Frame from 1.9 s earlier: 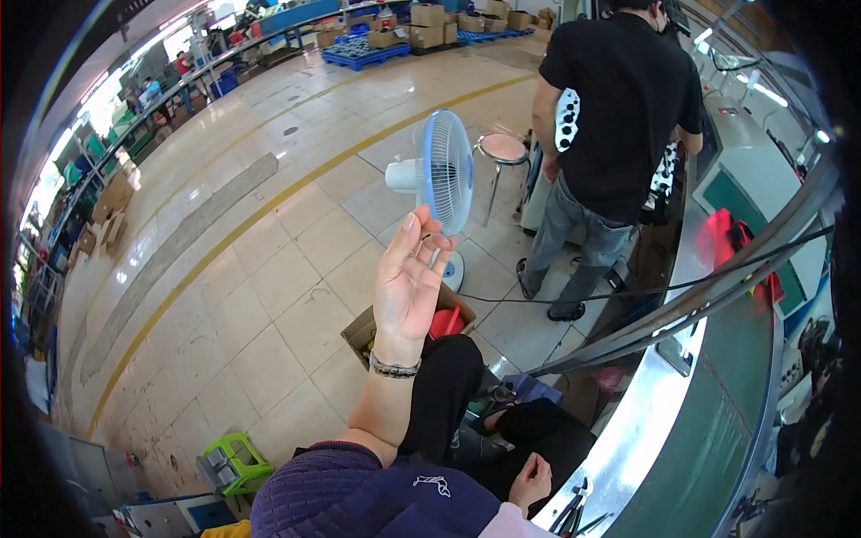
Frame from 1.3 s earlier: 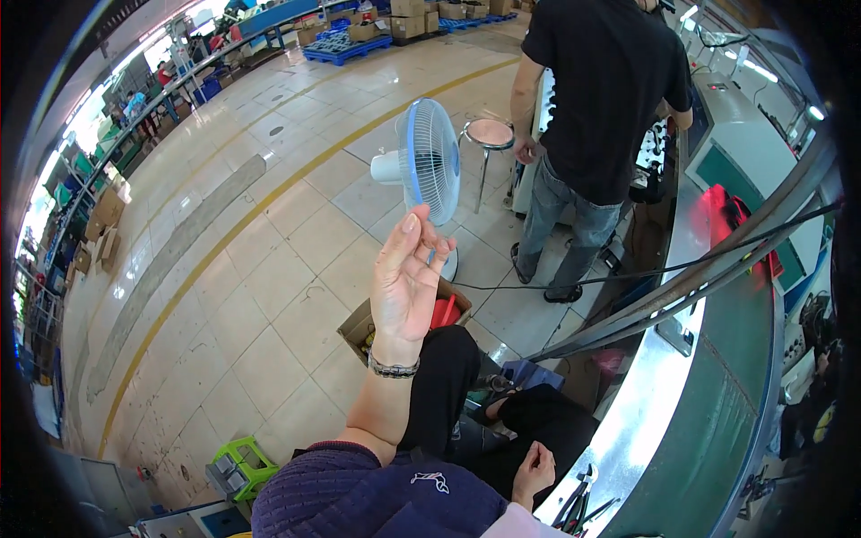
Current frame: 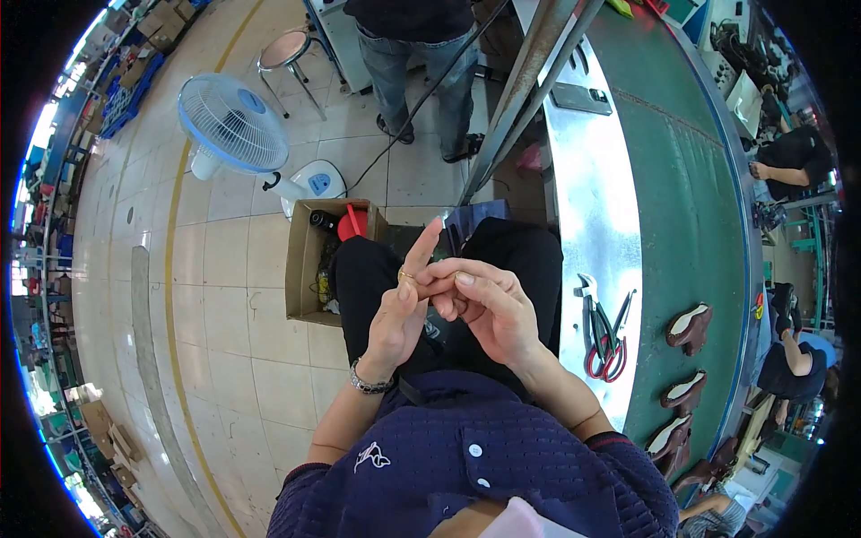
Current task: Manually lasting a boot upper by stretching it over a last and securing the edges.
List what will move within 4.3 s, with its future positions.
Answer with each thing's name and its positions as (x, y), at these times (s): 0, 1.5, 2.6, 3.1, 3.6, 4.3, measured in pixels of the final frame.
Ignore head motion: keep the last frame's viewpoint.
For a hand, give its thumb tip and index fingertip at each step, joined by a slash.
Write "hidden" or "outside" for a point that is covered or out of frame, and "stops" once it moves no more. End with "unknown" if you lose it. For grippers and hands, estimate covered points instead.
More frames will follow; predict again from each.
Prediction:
left hand: (401, 283)/(456, 267) (382, 260)/(400, 288) (430, 297)/(438, 296) (421, 292)/(428, 289) (358, 233)/(354, 216) (376, 231)/(370, 227)
right hand: (465, 275)/(430, 267) (510, 253)/(497, 245) (440, 314)/(436, 299) (487, 277)/(492, 269) (520, 246)/(525, 246) (522, 246)/(526, 246)

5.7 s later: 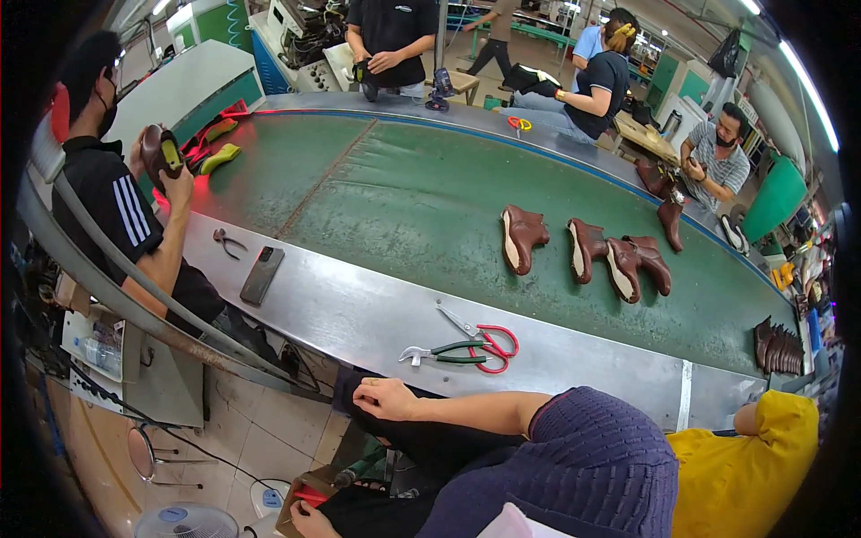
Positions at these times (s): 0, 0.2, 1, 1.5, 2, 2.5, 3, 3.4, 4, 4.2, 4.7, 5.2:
right hand: (359, 402)/(361, 398) (360, 402)/(361, 397) (359, 402)/(360, 397) (358, 402)/(358, 398) (359, 400)/(359, 396) (359, 398)/(359, 394) outside outside (335, 385)/(338, 386) (335, 375)/(338, 373) stops

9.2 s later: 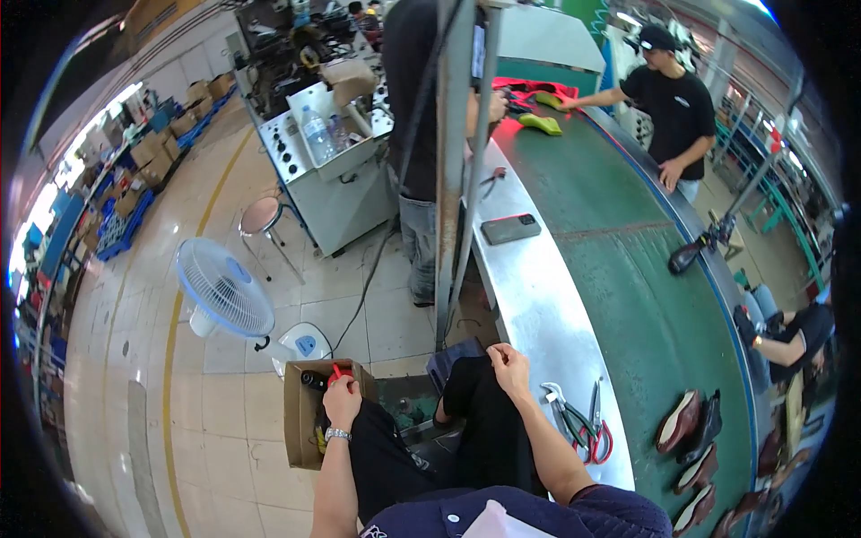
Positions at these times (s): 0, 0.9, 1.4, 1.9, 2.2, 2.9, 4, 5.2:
brown leather boot on a last: (494, 130) (494, 130) (494, 130) (591, 217) (603, 250) (458, 429) (431, 452) (420, 444)
left hand: (354, 383)/(350, 383) (350, 383)/(347, 381) (355, 386)/(351, 385) (360, 382)/(355, 382) (358, 386)/(356, 385) (459, 482)/(434, 395) (447, 501)/(424, 431) (436, 487)/(408, 427)
right hand: (491, 349)/(492, 349) (489, 348)/(490, 348) (561, 245)/(567, 237) (573, 226)/(580, 225) (621, 233)/(625, 234) (452, 370)/(454, 369) (444, 458)/(434, 398) (426, 478)/(444, 432)

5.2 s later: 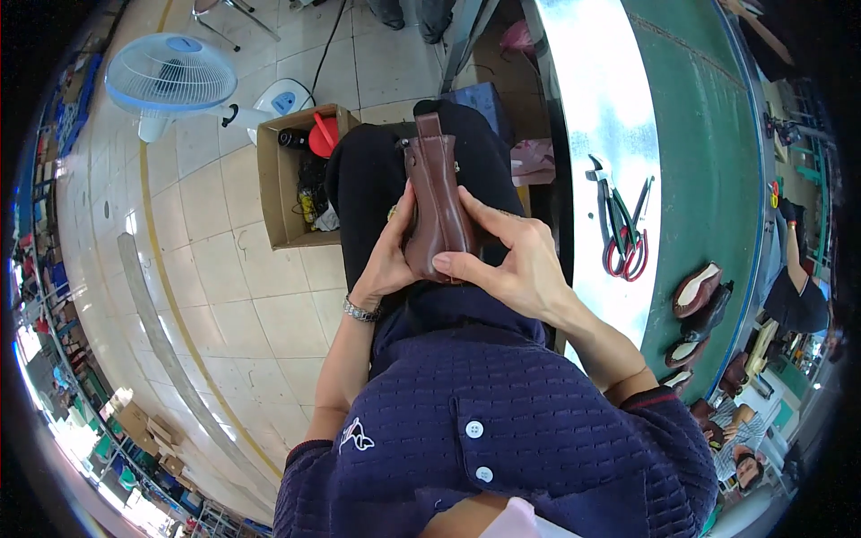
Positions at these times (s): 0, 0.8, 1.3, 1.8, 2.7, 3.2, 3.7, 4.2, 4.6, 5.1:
brown leather boot on a last: (439, 208) (433, 206) (443, 220) (458, 234) (435, 249) (411, 214) (374, 185) (389, 225) (418, 220) (422, 209)
green-handled lasting pliers: (609, 204) (609, 204) (609, 204) (609, 204) (609, 204) (609, 204) (604, 191) (614, 203) (532, 182) (457, 170)
left hand: (449, 273)/(411, 179) (442, 276)/(405, 173) (441, 278)/(417, 184) (460, 280)/(429, 195) (442, 295)/(394, 198) (425, 273)/(374, 168) (399, 261)/(358, 179) (389, 202)/(397, 186) (421, 184)/(421, 166) (403, 144)/(380, 121)
right hand: (444, 267)/(470, 190) (488, 227)/(468, 194) (454, 160)/(439, 150) (475, 173)/(462, 170) (482, 236)/(443, 157) (537, 180)/(522, 147) (596, 213)/(621, 189) (615, 199)/(610, 191) (538, 206)/(523, 150) (466, 182)/(461, 136)

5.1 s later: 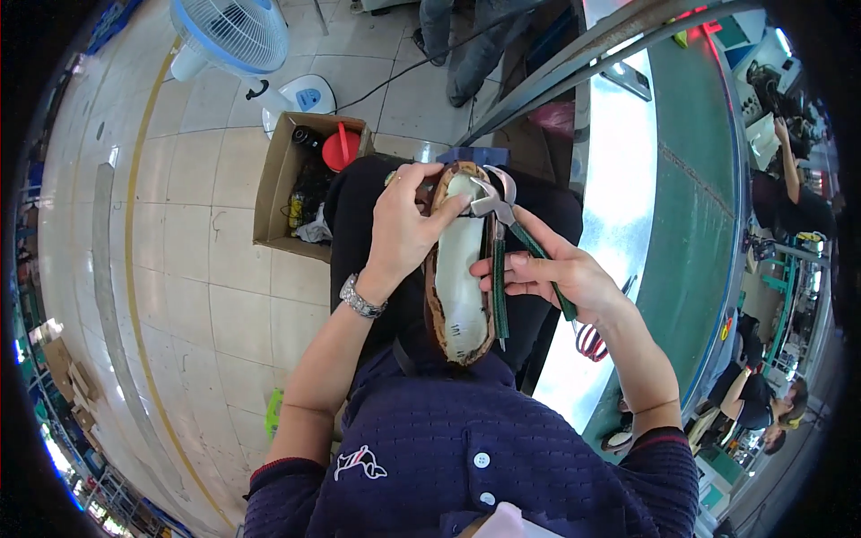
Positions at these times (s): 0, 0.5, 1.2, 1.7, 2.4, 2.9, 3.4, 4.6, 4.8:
green-handled lasting pliers: (509, 242) (503, 225) (509, 220) (505, 222) (503, 211) (487, 183) (502, 148) (519, 270) (514, 287)
left hand: (458, 198)/(440, 167) (445, 194)/(444, 165) (436, 208)/(446, 174) (431, 223)/(449, 180) (437, 222)/(453, 174) (428, 219)/(442, 180) (432, 203)/(439, 180) (416, 289)/(425, 173) (480, 228)/(474, 190)
right hand: (516, 255)/(509, 209) (504, 248)/(498, 197) (518, 257)/(511, 202) (518, 263)/(513, 204) (529, 256)/(514, 192) (513, 233)/(504, 162) (506, 201)/(521, 127) (466, 338)/(483, 262) (472, 343)/(488, 272)

